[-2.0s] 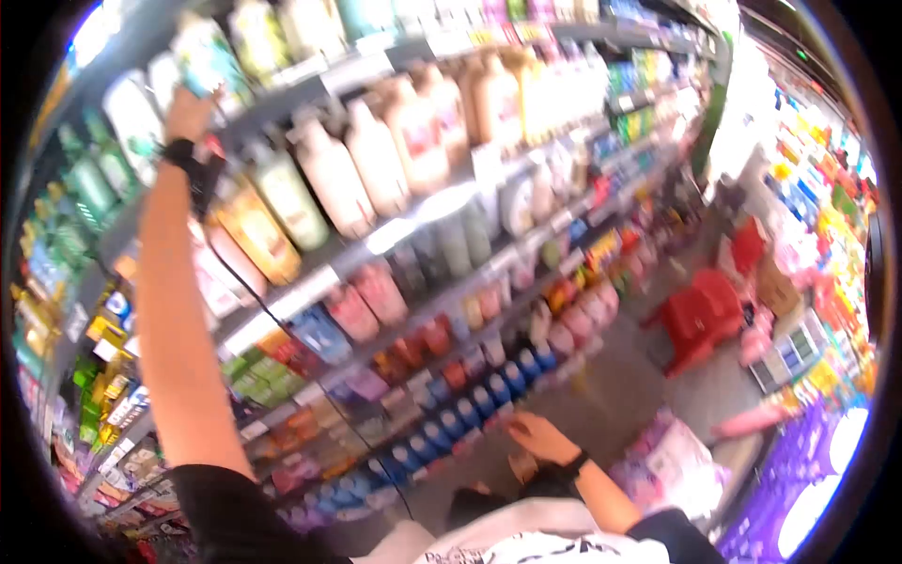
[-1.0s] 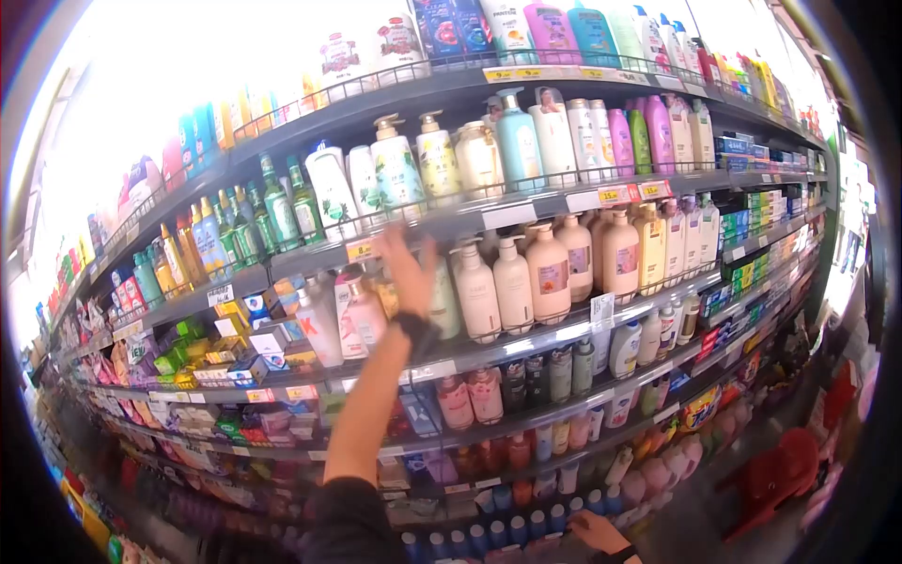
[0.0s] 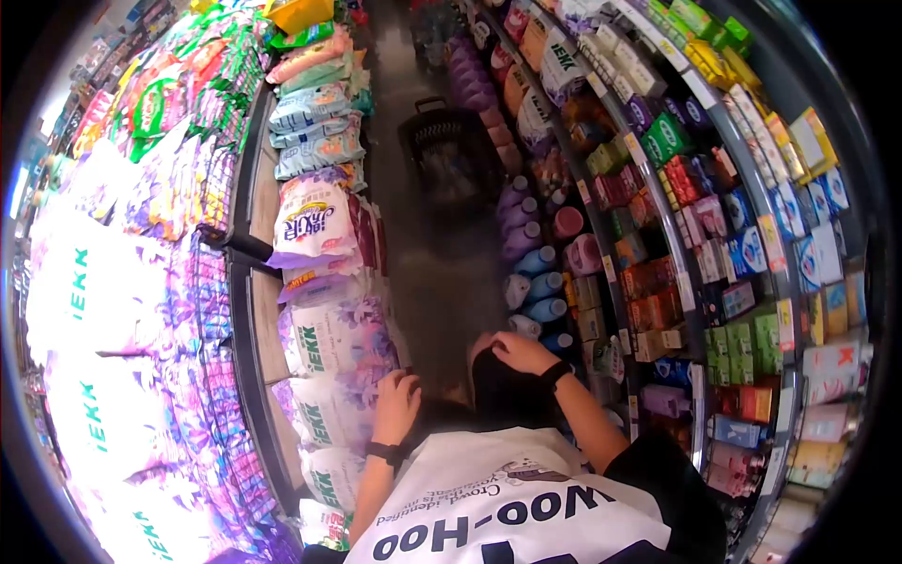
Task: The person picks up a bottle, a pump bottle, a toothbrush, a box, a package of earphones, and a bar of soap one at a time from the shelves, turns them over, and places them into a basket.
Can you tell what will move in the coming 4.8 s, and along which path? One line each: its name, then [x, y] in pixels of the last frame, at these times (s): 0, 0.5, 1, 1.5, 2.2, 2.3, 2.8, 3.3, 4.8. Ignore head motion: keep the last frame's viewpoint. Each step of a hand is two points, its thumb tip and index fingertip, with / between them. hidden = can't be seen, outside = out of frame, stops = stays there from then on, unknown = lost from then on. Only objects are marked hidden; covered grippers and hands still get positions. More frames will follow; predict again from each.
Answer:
yellow and white pump bottle: hidden hidden hidden [453, 59] [712, 237] [723, 350] hidden hidden hidden
left hand: [418, 389]/[415, 377] [435, 218]/[433, 217] [442, 194]/[440, 193] [451, 112]/[455, 99] [652, 258]/[668, 277] [657, 351]/[671, 367] [750, 545]/[777, 530] unknown
right hand: [495, 348]/[494, 341] [470, 178]/[473, 176] [448, 204]/[449, 200] [480, 75]/[482, 76] [646, 274]/[682, 301] [651, 368]/[678, 400] [716, 551]/outside unknown

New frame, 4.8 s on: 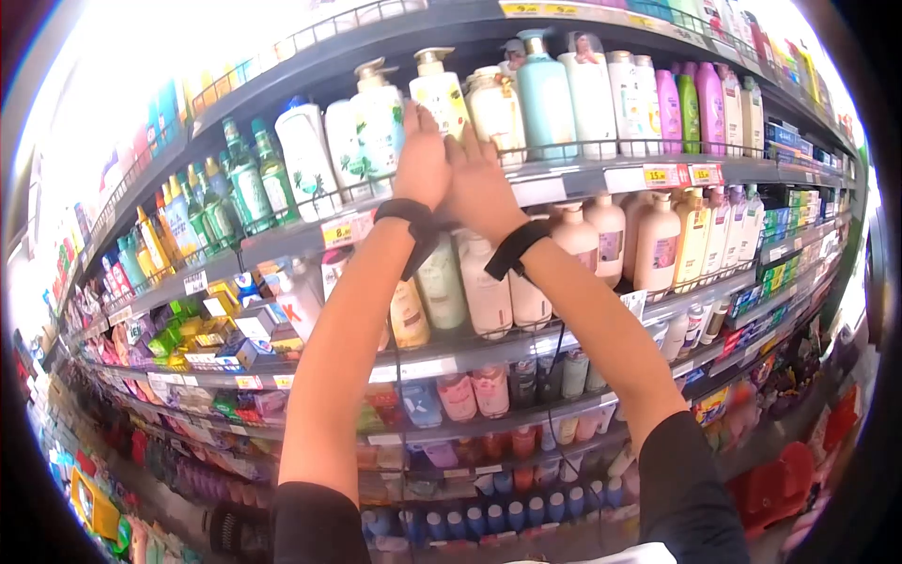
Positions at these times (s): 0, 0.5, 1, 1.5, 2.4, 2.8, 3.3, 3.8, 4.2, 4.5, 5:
yellow and white pump bottle: [440, 102] [358, 156] hidden hidden hidden hidden hidden hidden hidden hidden hidden
packaged toothbrush: hidden hidden hidden hidden [270, 539] [278, 538] [193, 530] [152, 489] [130, 462] [122, 458] [118, 463]
left hand: [437, 142]/[422, 106] [337, 518]/[338, 505] outside outside outside [225, 547]/[228, 547] [187, 539]/[190, 540] [135, 494]/[140, 494] [116, 468]/[120, 468] [108, 464]/[111, 463] [107, 469]/[108, 468]
right hand: [453, 173]/[452, 138] [349, 496]/[335, 481] [322, 563]/[325, 561] [308, 505]/[313, 505] [262, 546]/[265, 545] [269, 542]/[267, 541] [187, 523]/[181, 522] [139, 478]/[137, 471] [114, 451]/[119, 441] [106, 445]/[112, 437] [104, 451]/[108, 448]

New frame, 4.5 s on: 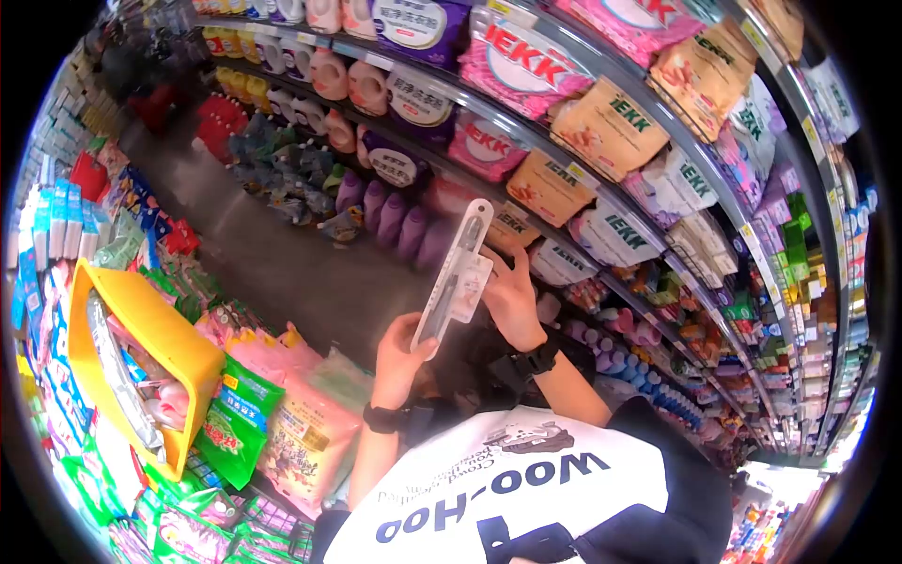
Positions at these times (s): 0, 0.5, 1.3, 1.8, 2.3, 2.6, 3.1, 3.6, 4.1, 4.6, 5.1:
packaged toothbrush: [452, 279] [359, 267] [291, 135] [192, 119] [147, 122] [132, 101] [139, 71] [142, 35] outside outside outside
left hand: [435, 337]/[425, 314] [366, 329]/[351, 313] [295, 171]/[289, 170] [192, 138]/[193, 138] [144, 130]/[147, 133] [131, 110]/[132, 112] [135, 82]/[137, 83] [134, 47]/[137, 44] [152, 15]/[156, 13] [157, 6]/[161, 3] [166, 0]/outside
right hand: [489, 278]/[504, 232] [381, 263]/[379, 236] [300, 126]/[299, 119] [197, 107]/[199, 106] [153, 113]/[155, 111] [135, 91]/[137, 90] [140, 66]/[145, 62] [141, 35]/[150, 27] [158, 2]/outside outside [154, 17]/[157, 9]

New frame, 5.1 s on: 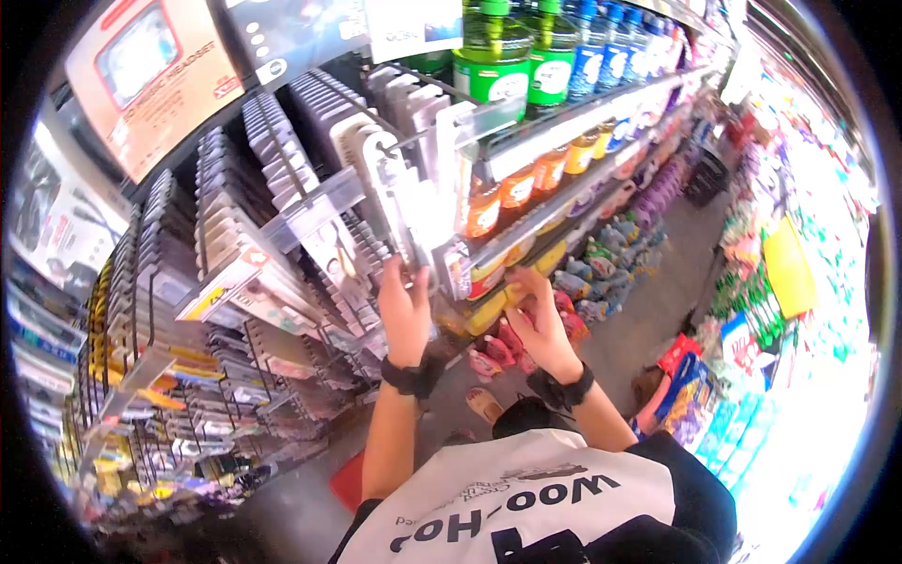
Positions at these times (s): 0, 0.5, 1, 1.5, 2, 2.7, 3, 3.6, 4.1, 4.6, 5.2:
blue and white soap box: hidden hidden hidden hidden hidden hidden hidden hidden [712, 160] [696, 182] [730, 138]
left hand: [425, 267]/[404, 256] [514, 287]/[473, 264] [682, 325]/[684, 310] [615, 300]/[608, 293] [687, 222]/[682, 220] [724, 185]/[724, 181] [711, 163]/[710, 160] [737, 147]/[738, 146] [720, 158]/[719, 158] [697, 192]/[693, 196] [725, 144]/[723, 148]
right hand: [512, 307]/[521, 267] [619, 399]/[633, 378] [719, 370]/[723, 360] [733, 329]/[732, 325] [761, 246]/[759, 244] [747, 201]/[746, 202] [750, 189]/[749, 190] [748, 173]/[747, 174] [723, 172]/[723, 175] [695, 190]/[699, 194] [734, 148]/[734, 150]

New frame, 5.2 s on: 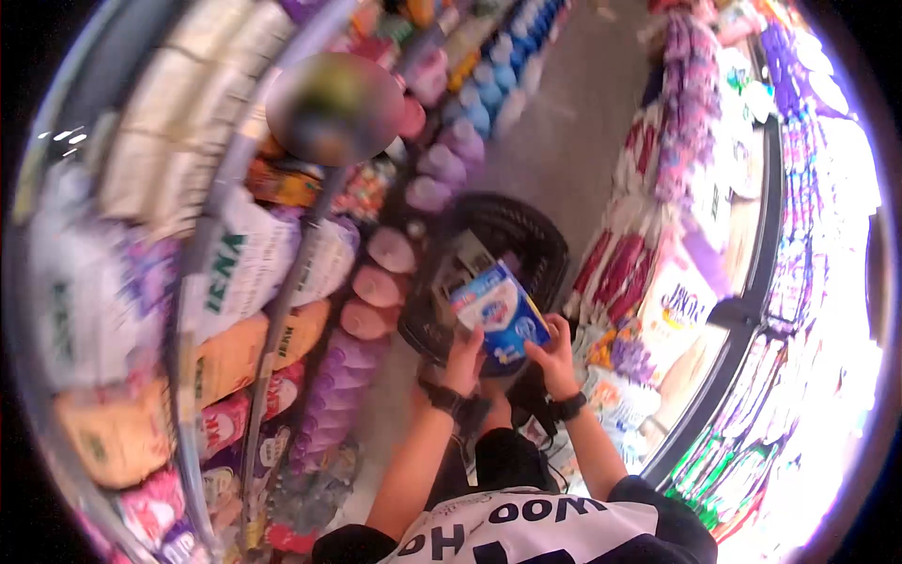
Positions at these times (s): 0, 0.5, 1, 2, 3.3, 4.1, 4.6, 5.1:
blue and white soap box: [500, 313] [504, 529] outside outside [659, 237] [661, 33] outside outside
left hand: [476, 323]/[477, 310] [505, 557]/[448, 526] outside outside/[412, 547] [677, 224]/[641, 205] [667, 14]/[631, 17] outside outside
right hand: [526, 341]/[545, 314] [520, 513]/[502, 465] outside outside/[452, 547] [683, 199]/[643, 191] [699, 20]/[661, 16] outside outside

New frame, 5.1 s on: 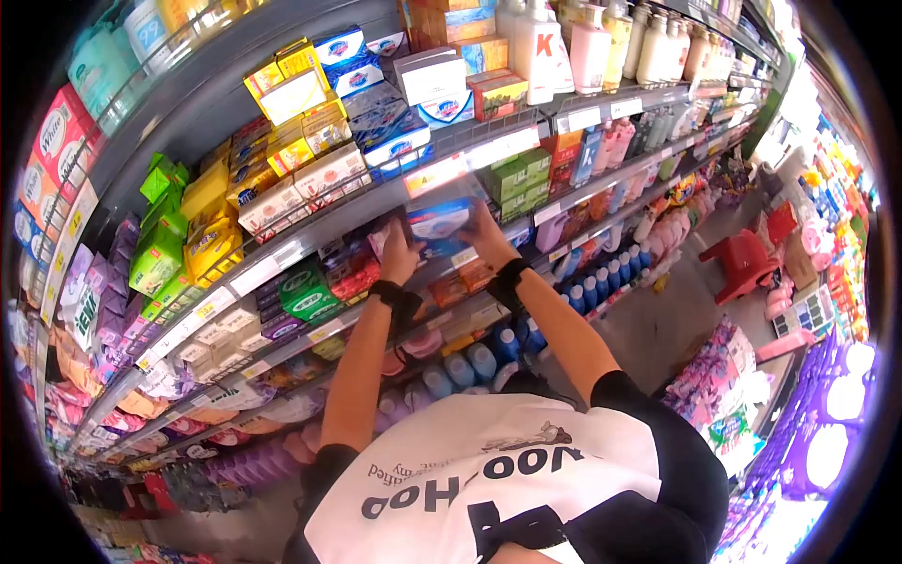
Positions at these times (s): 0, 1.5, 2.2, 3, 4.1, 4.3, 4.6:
left hand: [421, 238]/[401, 209] [421, 229]/[397, 210] [463, 366]/[442, 361] [427, 531]/[432, 528] [356, 515]/[358, 511] [344, 520]/[347, 516] [345, 531]/[347, 528]
right hand: [455, 229]/[462, 196] [445, 217]/[457, 191] [480, 347]/[475, 336] [439, 485]/[442, 484] [365, 492]/[373, 495] [366, 498]/[371, 493] [371, 490]/[377, 490]

